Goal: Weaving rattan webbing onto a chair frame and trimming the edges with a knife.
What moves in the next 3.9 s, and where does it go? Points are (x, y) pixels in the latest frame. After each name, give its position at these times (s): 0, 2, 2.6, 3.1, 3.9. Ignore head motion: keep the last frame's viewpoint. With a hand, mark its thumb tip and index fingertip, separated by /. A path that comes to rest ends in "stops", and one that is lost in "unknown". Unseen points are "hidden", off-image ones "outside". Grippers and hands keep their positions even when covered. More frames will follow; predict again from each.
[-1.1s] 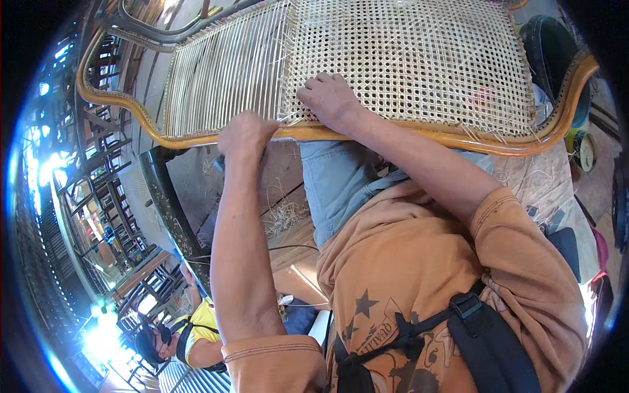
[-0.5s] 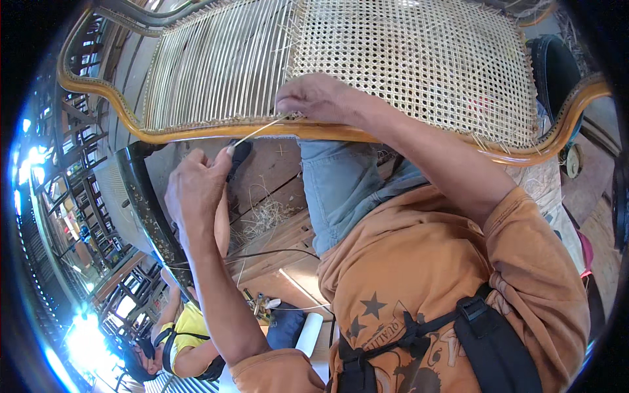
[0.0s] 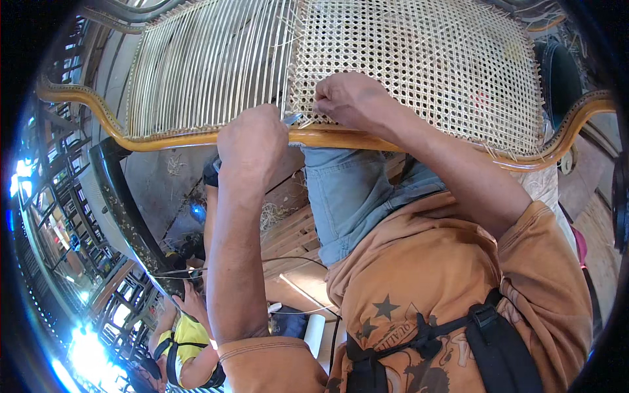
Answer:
small knife with dark handle: (287, 122) hidden (266, 127) (284, 124) (225, 156)
left hand: (276, 124)/(269, 128) (292, 119)/(267, 122) (262, 131)/(254, 137) (276, 126)/(265, 134) (283, 124)/(273, 129)
right hand: (316, 108)/(323, 106) (315, 109)/(311, 107) (312, 107)/(311, 105) (318, 115)/(317, 111) (321, 117)/(321, 116)

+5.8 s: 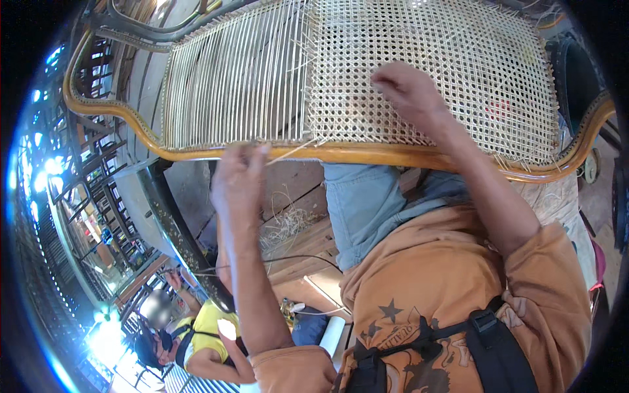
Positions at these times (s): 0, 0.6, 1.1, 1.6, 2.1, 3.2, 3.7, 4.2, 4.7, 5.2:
small knife with dark handle: hidden (303, 153) (305, 164) hidden hidden (304, 151) (290, 161) (280, 165) (268, 194) hidden
pruning shears: hidden hidden hidden hidden hidden (512, 212) (373, 166) (332, 159) (332, 159) (525, 217)
long rattan strand: (291, 152) (327, 147) (313, 145) hidden hidden (322, 138) (312, 142) (305, 150) (298, 165) (308, 183)
left hand: (263, 150)/(253, 157) (316, 150)/(299, 161) (313, 152)/(301, 164) (294, 146)/(285, 153) (309, 141)/(300, 144) (311, 140)/(308, 143) (301, 152)/(294, 149) (295, 153)/(296, 156) (283, 182)/(286, 182) (305, 201)/(307, 201)
right hand: (377, 87)/(376, 80) (456, 107)/(457, 102) (458, 108)/(458, 102) (527, 143)/(527, 137) (512, 245)/(518, 238) (508, 227)/(496, 212) (360, 176)/(385, 185) (319, 165)/(353, 180) (317, 163)/(350, 179) (509, 221)/(519, 218)

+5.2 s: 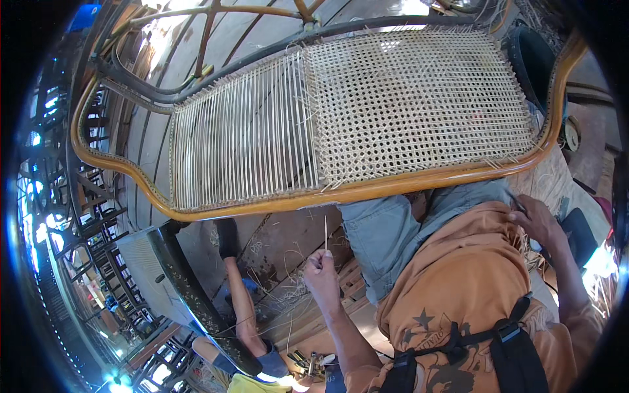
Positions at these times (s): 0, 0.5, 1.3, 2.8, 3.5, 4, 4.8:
small knife with dark handle: hidden hidden (316, 209) hidden (288, 212) (289, 239) (472, 227)
pruning shears: (519, 206) (470, 185) (349, 207) (517, 239) (517, 239) (517, 239) hidden
thin white-tipped glue stick: hidden hidden hidden (522, 124) (516, 114) (511, 108) (524, 171)
long rattan strand: (325, 236) (318, 197) (326, 195) hidden hidden hidden hidden
left hand: (326, 252)/(327, 252) (315, 204)/(313, 204) (322, 200)/(320, 198) (277, 180)/(273, 180) (266, 184)/(267, 187) (254, 206)/(260, 205) (490, 209)/(486, 190)
right hand: (507, 216)/(516, 211) (459, 195)/(472, 203) (342, 213)/(370, 227) (526, 136)/(526, 131) (516, 116)/(514, 111) (518, 108)/(514, 109) (532, 166)/(529, 162)

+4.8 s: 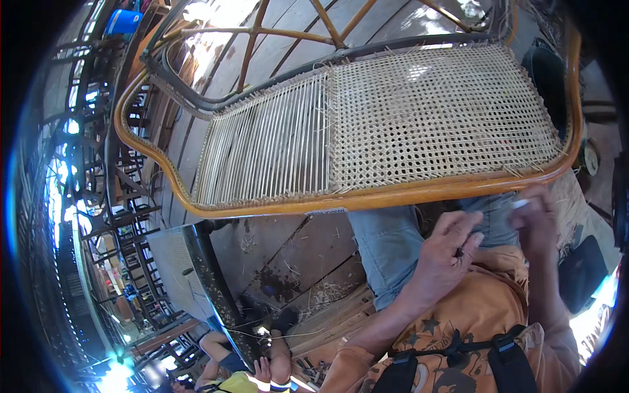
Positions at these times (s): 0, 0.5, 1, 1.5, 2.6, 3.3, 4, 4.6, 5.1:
small knife with dark handle: (458, 253) (339, 263) (339, 253) (343, 244) (331, 257) (339, 255) (342, 247) (345, 240) (346, 242)
thin white-tipped glue stick: (522, 203) (328, 244) (340, 223) (345, 213) (322, 225) (333, 223) (339, 214) (347, 206) (348, 209)
left hand: (476, 238)/(475, 221) (338, 245)/(338, 237) (346, 233)/(348, 231) (351, 221)/(351, 222) (334, 232)/(332, 231) (340, 232)/(342, 232) (350, 222)/(347, 224) stops
right hand: (530, 199)/(527, 195) (370, 213)/(367, 209) (352, 196)/(348, 193) (350, 193)/(348, 188) (353, 181)/(351, 177) (359, 194)/(353, 190) (352, 187)/(350, 183) (352, 190)/(349, 179) (352, 189)/(346, 173)

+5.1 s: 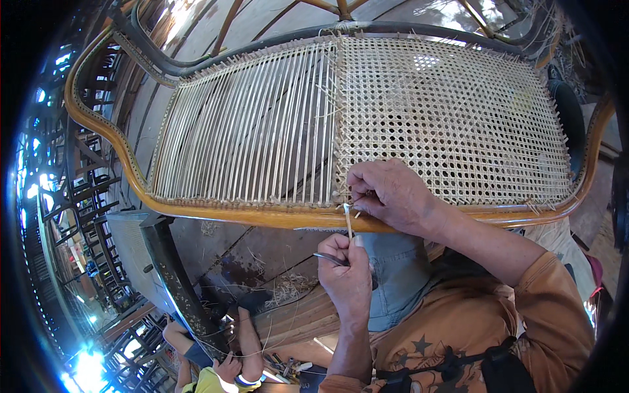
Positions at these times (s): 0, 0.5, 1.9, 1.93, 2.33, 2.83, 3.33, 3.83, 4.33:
small knife with dark handle: (344, 264) (332, 286) (338, 277) (339, 275) (344, 265) (348, 269) (349, 266) (345, 265) (334, 284)
thin white-tipped glue stick: (349, 223) (333, 244) (344, 237) (344, 236) (351, 225) (351, 228) (353, 227) (354, 223) (342, 241)
left hand: (355, 238)/(350, 243) (339, 259)/(334, 263) (347, 252)/(342, 256) (348, 250)/(343, 255) (356, 241)/(351, 246) (356, 245)/(354, 250) (354, 245)/(351, 249) (355, 241)/(357, 246) (342, 259)/(345, 260)
right hand: (357, 200)/(354, 181) (366, 204)/(354, 197) (365, 208)/(360, 204) (365, 208)/(358, 203) (366, 210)/(362, 196) (364, 207)/(357, 183) (366, 205)/(359, 184) (364, 204)/(359, 183) (375, 203)/(362, 198)

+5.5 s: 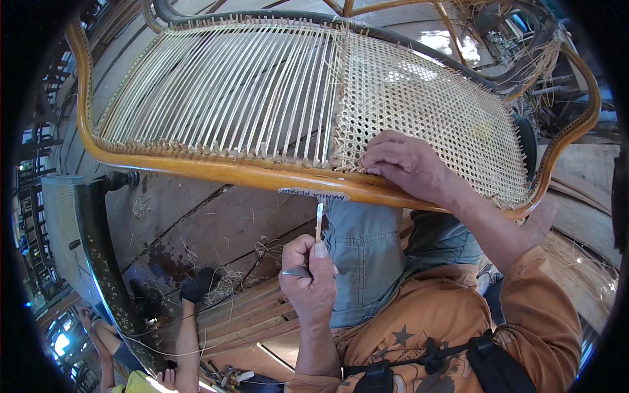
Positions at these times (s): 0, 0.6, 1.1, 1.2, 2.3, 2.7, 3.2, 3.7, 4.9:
small knife with dark handle: (307, 273) (315, 268) (312, 266) (311, 264) (355, 262) (399, 250) (400, 214) (403, 232) (403, 173)
thin white-tipped glue stick: (319, 223) (331, 219) (324, 217) (323, 215) (368, 217) (447, 226) (498, 208) (491, 197) hidden
left hand: (316, 245)/(317, 247) (323, 239)/(324, 240) (316, 237)/(318, 237) (315, 237)/(317, 237) (359, 228)/(353, 225) (416, 228)/(404, 217) (426, 188)/(414, 193) (426, 203)/(419, 208) (406, 179)/(396, 168)
right hand: (373, 172)/(366, 163) (369, 176)/(361, 166) (353, 166)/(362, 157) (353, 168)/(363, 159) (401, 205)/(400, 196) (449, 243)/(447, 234) (489, 220)/(490, 215) (493, 242)/(492, 241) (487, 290)/(479, 278)

